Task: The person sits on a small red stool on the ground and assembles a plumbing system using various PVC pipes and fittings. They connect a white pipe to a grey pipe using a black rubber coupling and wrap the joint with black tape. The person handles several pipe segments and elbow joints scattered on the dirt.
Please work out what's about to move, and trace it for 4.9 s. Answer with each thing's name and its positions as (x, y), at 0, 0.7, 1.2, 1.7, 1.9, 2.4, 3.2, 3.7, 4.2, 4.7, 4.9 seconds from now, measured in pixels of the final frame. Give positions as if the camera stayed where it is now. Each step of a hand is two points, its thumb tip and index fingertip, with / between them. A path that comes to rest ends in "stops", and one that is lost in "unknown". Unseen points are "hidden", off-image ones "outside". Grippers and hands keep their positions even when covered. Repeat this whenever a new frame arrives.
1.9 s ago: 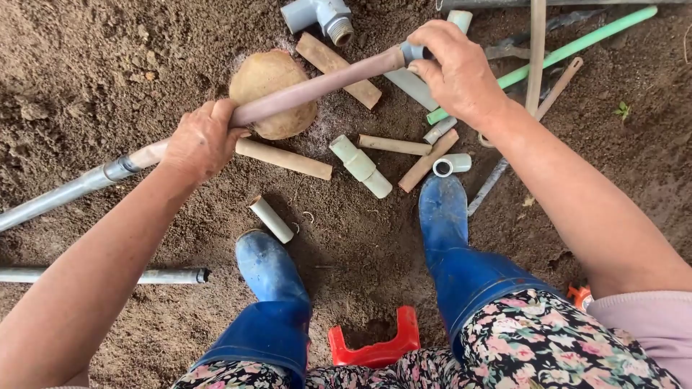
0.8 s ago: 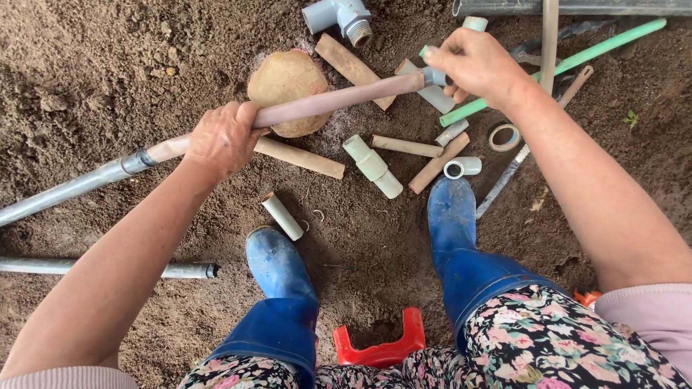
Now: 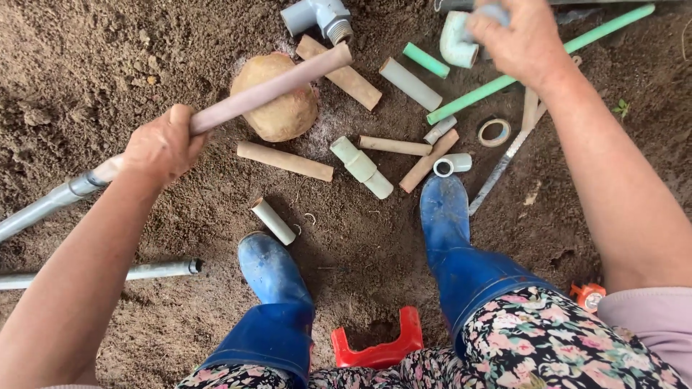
pink hose joined to grey pipe: (108, 171) (129, 161) (126, 157) (131, 158) (129, 158) (131, 159) (135, 158) (138, 157) (146, 165) (152, 176) (153, 176)
small blue-grey elbow fitting: (489, 15) outside stops
long beige hose piece: (530, 108) (530, 108) (530, 108) (573, 57) (598, 27) outside (639, 40) stops
left hand: (209, 130)/(196, 135) (262, 128)/(250, 94) (253, 127)/(240, 97) (249, 128)/(238, 100) (244, 127)/(233, 101) (238, 132)/(229, 107) (277, 102)/(274, 85) (350, 85)/(336, 72) (355, 79)/(343, 90) (353, 110)/(344, 109) (349, 106)/(343, 105)
right hand: (463, 31)/(466, 34) (421, 109)/(426, 92) (519, 29)/outside (550, 19)/outside (501, 63)/(492, 54) (543, 39)/(553, 34) (581, 17)/(583, 13) outside outside (489, 17)/(495, 5) (480, 20)/(482, 15)

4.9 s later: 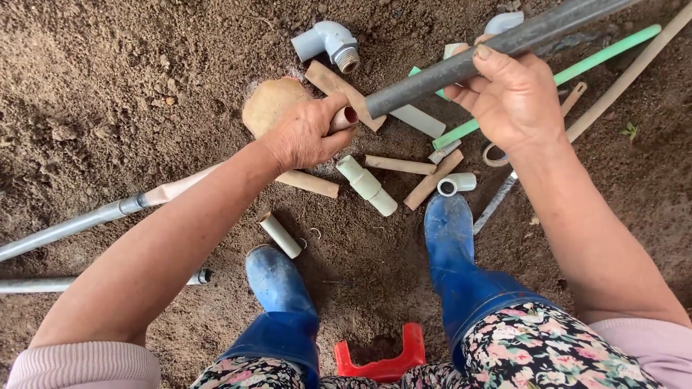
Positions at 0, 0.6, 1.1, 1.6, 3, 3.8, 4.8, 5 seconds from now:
pink hose joined to grey pipe: (164, 193) (158, 184) (158, 182) (157, 181) (152, 186) (150, 192) stops
dark grey straight pipe: (530, 35) (533, 63) (541, 67) (542, 49) (505, 56) (479, 73) (518, 158) (529, 168)
left hand: (351, 127)/(346, 127) (350, 116)/(327, 111) (346, 118)/(335, 115) (341, 110)/(330, 111) (335, 135)/(332, 134) (362, 144)/(341, 134) (339, 150)/(334, 138) (336, 148)/(332, 136)
right hand: (476, 52)/(479, 46) (458, 80)/(467, 66) (451, 88)/(463, 74) (445, 76)/(456, 66) (438, 77)/(444, 80) (388, 144)/(380, 96) (380, 165)/(362, 130) (375, 170)/(366, 144)

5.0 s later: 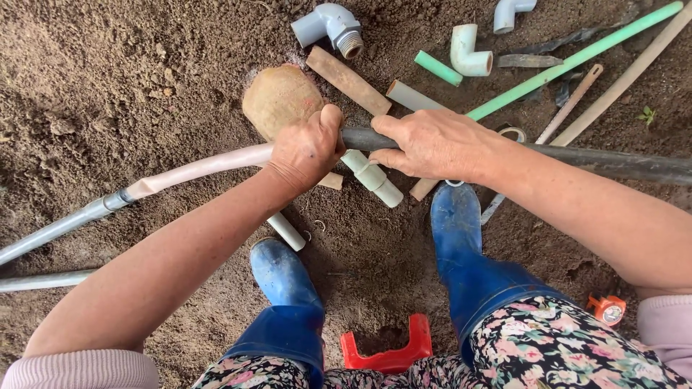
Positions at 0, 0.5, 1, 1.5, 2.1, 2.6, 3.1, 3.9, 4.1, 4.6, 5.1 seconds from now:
pink hose joined to grey pipe: (148, 186) (147, 183) (146, 186) (142, 188) (128, 170) (128, 173) (127, 170) (128, 170) (131, 173) (118, 166) (79, 159)
dark grey straight pipe: (546, 157) (566, 163) (537, 158) (529, 156) (533, 174) (528, 169) (512, 135) (514, 146) (514, 146) (507, 110) (547, 68)
left hand: (339, 138)/(334, 125) (341, 139)/(335, 131) (337, 153)/(334, 140) (336, 174)/(331, 162) (331, 153)/(321, 150) (332, 158)/(320, 146) (336, 151)/(325, 139) (330, 144)/(332, 144) (330, 144)/(334, 144) (321, 119)/(322, 124) (315, 111)/(306, 94)
right hand: (379, 160)/(370, 133) (380, 166)/(377, 149) (390, 169)/(386, 149) (397, 165)/(368, 133) (385, 167)/(370, 153) (387, 160)/(374, 157) (389, 144)/(374, 133) (391, 149)/(379, 142) (392, 155)/(380, 145) (397, 120)/(381, 113) (378, 103)/(363, 90)

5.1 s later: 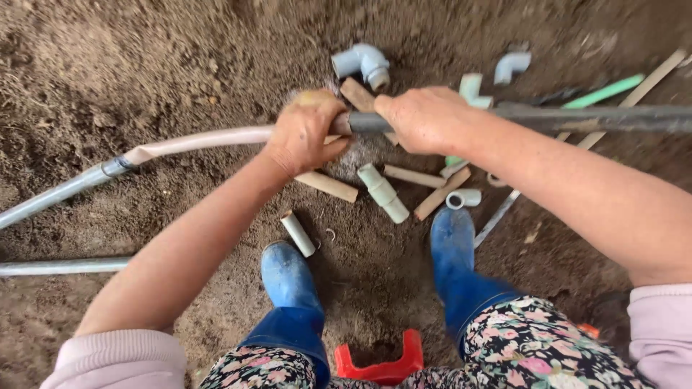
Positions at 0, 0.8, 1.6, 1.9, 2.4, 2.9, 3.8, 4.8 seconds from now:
pink hose joined to grey pipe: (145, 152) (126, 157) (149, 165) (152, 160) (163, 157) (169, 152) (167, 149) (158, 150)
dark grey straight pipe: (535, 120) (545, 135) (504, 148) (533, 130) (570, 89) (569, 90) (556, 90) (556, 90)
left hand: (345, 135)/(340, 121) (343, 143)/(335, 124) (344, 140)/(335, 127) (337, 135)/(329, 117) (334, 119)/(330, 116) (327, 130)/(320, 121) (317, 138)/(314, 124) (318, 140)/(314, 123)
right hand: (402, 133)/(389, 122) (404, 139)/(391, 118) (383, 168)/(386, 155) (424, 127)/(432, 117) (491, 104)/(498, 90) (460, 107)/(465, 106) (503, 155)/(511, 161) (435, 156)/(424, 146)

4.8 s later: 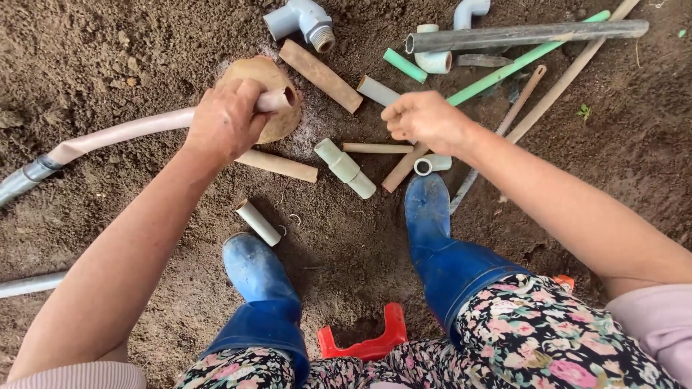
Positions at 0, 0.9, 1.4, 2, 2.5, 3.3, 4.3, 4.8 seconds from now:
pink hose joined to grey pipe: (71, 150) (74, 151) (74, 151) (97, 163) (138, 150) (141, 137) (119, 148) (104, 155)
pale green straight coupling: (345, 168) (344, 156) (371, 78) (386, 41) stops
grey pipe with elbow and black-wrapped end: (27, 285) (27, 285) (27, 285) (27, 285) (27, 285) outside outside (148, 132)
left hand: (268, 118)/(261, 98) (274, 117)/(265, 100) (273, 114)/(265, 113) (301, 123)/(276, 106) (77, 175)/(77, 140) (45, 286)/(56, 284) outside/(8, 115) (222, 122)/(235, 132)
right hand: (398, 123)/(386, 113) (349, 190)/(342, 177) (369, 119)/(368, 53) (306, 124)/(306, 95) (335, 106)/(328, 98) (344, 79)/(339, 65) (248, 209)/(231, 161) (312, 122)/(303, 99)

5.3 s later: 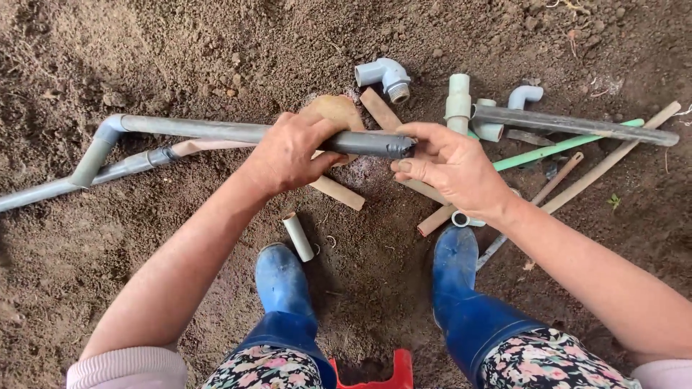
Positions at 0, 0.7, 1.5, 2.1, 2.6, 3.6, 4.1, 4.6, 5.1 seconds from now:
grey pipe with elbow and black-wrapped end: (243, 132) (232, 145) (227, 150) (213, 184) (191, 242) outside outside outside (79, 331)
left hand: (343, 158)/(346, 128) (347, 145)/(344, 116) (343, 152)/(343, 120) (331, 172)/(336, 140) (325, 203)/(327, 155) (400, 121)/outside (395, 111)/outside (391, 96)/outside (380, 90)/outside
right hand: (399, 164)/(395, 128) (396, 143)/(396, 119) (404, 138)/(408, 133) (394, 153)/(395, 123) (408, 170)/(405, 138) unknown

